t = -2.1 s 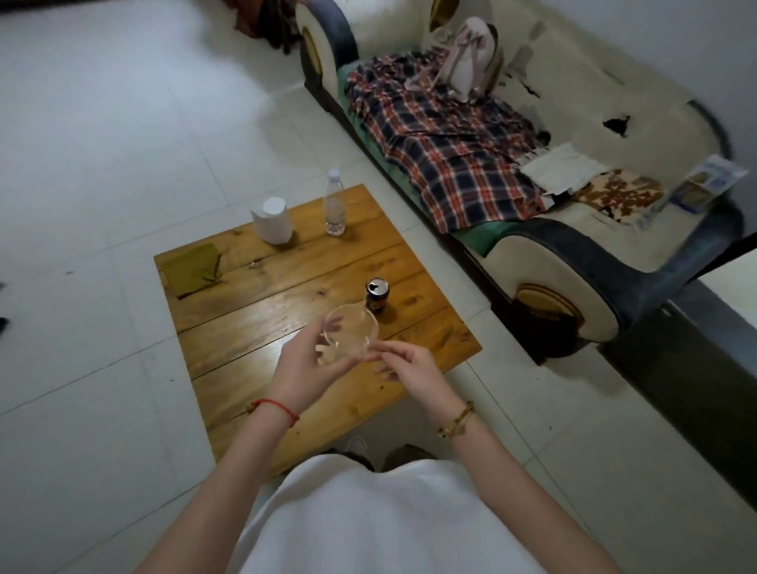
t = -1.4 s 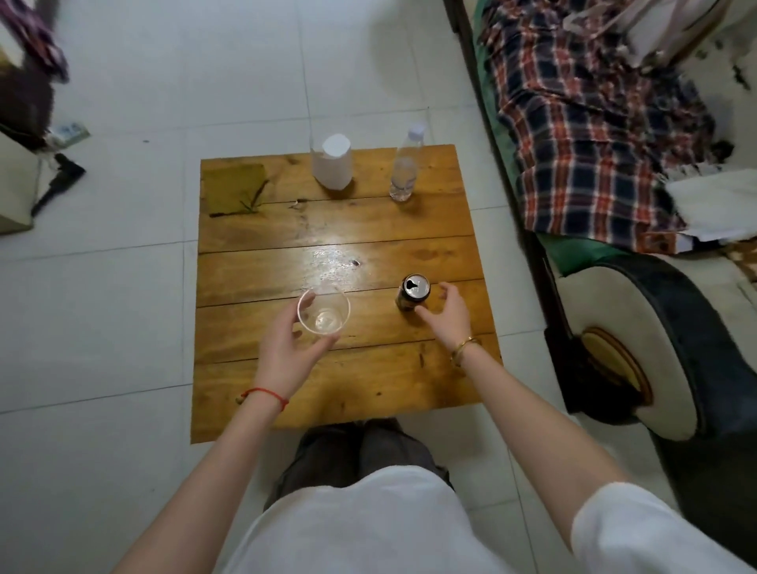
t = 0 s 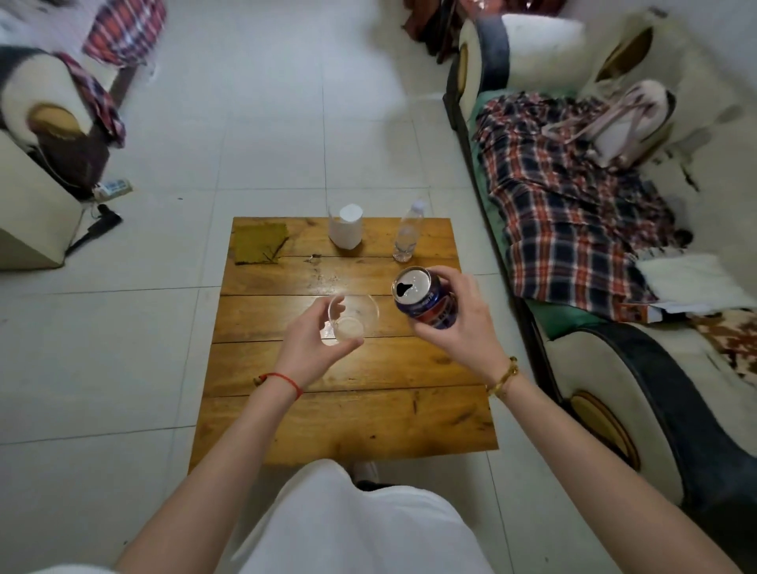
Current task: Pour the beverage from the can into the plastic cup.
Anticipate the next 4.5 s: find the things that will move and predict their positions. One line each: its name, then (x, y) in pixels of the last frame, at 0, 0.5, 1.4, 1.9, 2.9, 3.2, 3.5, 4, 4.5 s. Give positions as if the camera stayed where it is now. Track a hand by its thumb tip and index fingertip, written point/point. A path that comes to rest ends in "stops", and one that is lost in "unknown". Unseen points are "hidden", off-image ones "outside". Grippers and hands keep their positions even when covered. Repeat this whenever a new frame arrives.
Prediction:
blue Pepsi can: (426, 298) (421, 301) (411, 281) (414, 275) (419, 278) (415, 279) (411, 279) (403, 280) (403, 280)
right hand: (409, 323)/(427, 273) (415, 333)/(419, 269) (414, 311)/(410, 246) (417, 304)/(412, 240) (421, 308)/(417, 243) (417, 309)/(412, 243) (415, 308)/(408, 244) (408, 309)/(398, 244) (407, 308)/(398, 246)

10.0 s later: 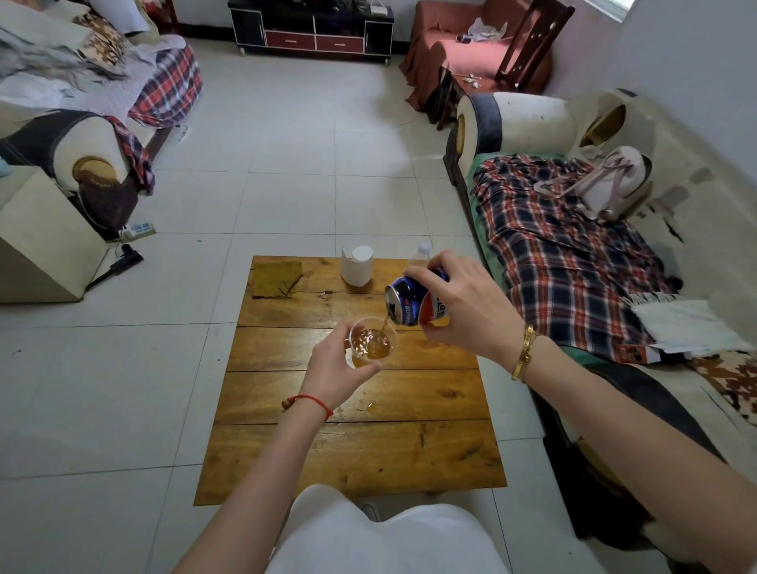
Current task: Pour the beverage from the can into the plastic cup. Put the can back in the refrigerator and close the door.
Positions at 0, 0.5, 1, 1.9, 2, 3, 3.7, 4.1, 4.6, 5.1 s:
clear plastic cup: (371, 342) (365, 336) (335, 344) (336, 392) (336, 395) (342, 392) (342, 392) hidden hidden hidden
blue Pepsi can: (418, 299) (412, 302) (417, 341) (410, 390) (411, 391) (409, 392) (393, 376) (336, 383) (80, 502) outside
left hand: (385, 364)/(367, 326) (381, 354)/(361, 320) (349, 360)/(331, 334) (346, 405)/(332, 383) (347, 408)/(334, 385) (386, 406)/(389, 404) (376, 379)/(386, 386) (318, 386)/(331, 392) (54, 525)/(99, 507) outside
right hand: (425, 327)/(413, 270) (404, 328)/(410, 278) (403, 358)/(421, 330) (398, 402)/(415, 379) (399, 404)/(416, 380) (405, 408)/(417, 384) (395, 391)/(403, 362) (355, 389)/(349, 359) (87, 509)/(78, 480) outside

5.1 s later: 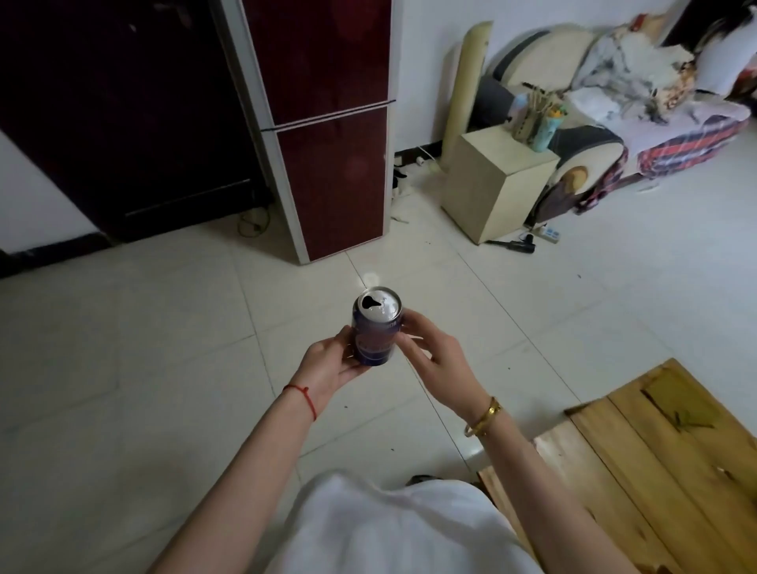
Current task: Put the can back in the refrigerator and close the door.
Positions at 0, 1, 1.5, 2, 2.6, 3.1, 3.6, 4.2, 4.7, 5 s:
blue Pepsi can: (376, 325) (241, 122) (209, 88) (173, 41) (179, 25) (181, 16) (186, 4) outside outside outside
dark red upper refrigerator door: (322, 59) (322, 59) (322, 59) (322, 59) (322, 59) outside outside outside (433, 17) (446, 8)
left hand: (351, 330)/(365, 341) (233, 153)/(246, 163) (208, 123)/(213, 116) (199, 84)/(187, 77) (201, 64)/(188, 57) (205, 55)/(192, 47) (210, 49)/(202, 40) (261, 41)/(264, 23) (294, 30)/(301, 10) (332, 27)/(339, 12)
right hand: (397, 333)/(392, 313) (259, 136)/(254, 132) (229, 103)/(228, 103) (198, 66)/(198, 64) (212, 9)/(206, 2) (225, 11)/(218, 4) (243, 17)/(234, 10) (305, 43)/outside (372, 45)/outside (408, 37)/(423, 4)

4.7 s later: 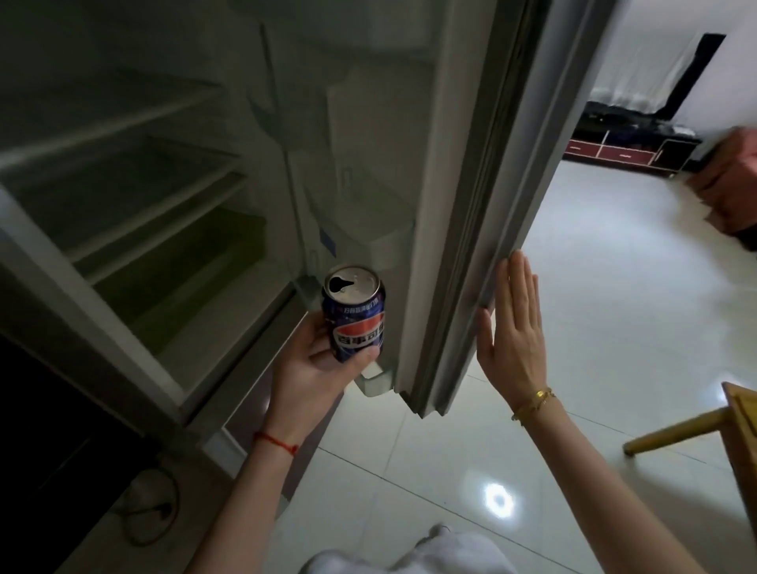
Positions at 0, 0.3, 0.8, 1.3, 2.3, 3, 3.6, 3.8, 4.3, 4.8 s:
blue Pepsi can: (354, 312) (457, 271) (562, 210) (594, 154) (537, 107) (528, 124) (528, 124) (528, 124) (528, 124) hidden
dark red upper refrigerator door: (420, 195) (422, 177) (418, 147) (413, 125) (420, 115) (414, 116) (443, 126) (461, 135) (460, 172) (391, 160)
left hand: (376, 365)/(350, 313) (449, 327)/(414, 283) (525, 263)/(481, 242) (541, 211)/(496, 198) (493, 164)/(492, 148) (483, 155)/(450, 132) (527, 219)/(505, 177) (526, 234)/(495, 195) (497, 276)/(453, 248) (412, 331)/(355, 311)
right hand: (487, 306)/(511, 261) (530, 274)/(552, 232) (565, 214)/(585, 176) (579, 164)/(579, 150) (582, 152)/(577, 145) (583, 154)/(580, 147) (598, 181)/(588, 163) (604, 201)/(590, 177) (563, 260)/(544, 222) (435, 313)/(402, 271)

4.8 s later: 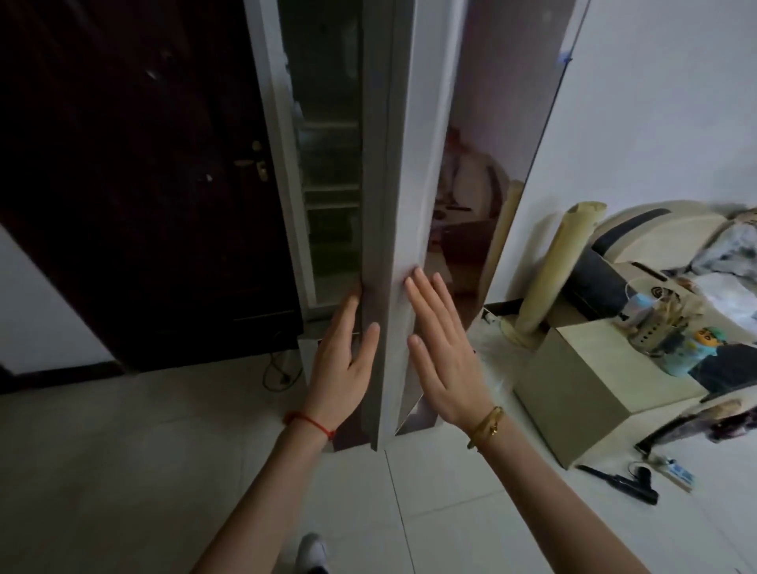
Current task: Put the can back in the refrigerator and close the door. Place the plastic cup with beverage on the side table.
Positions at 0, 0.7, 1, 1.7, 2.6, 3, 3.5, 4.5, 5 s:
dark red upper refrigerator door: (473, 195) (383, 126) (371, 126) (343, 212) (343, 212) (343, 212) (343, 212) hidden hidden
left hand: (380, 325)/(365, 286) (277, 244)/(273, 217) (271, 229)/(265, 200) (270, 242)/(260, 211) (299, 322)/(314, 300) (316, 377)/(342, 360) outside unknown
right hand: (412, 330)/(414, 281) (303, 236)/(304, 198) (293, 220)/(294, 182) (309, 236)/(313, 201) (360, 344)/(385, 325) (366, 456)/(407, 445) outside unknown

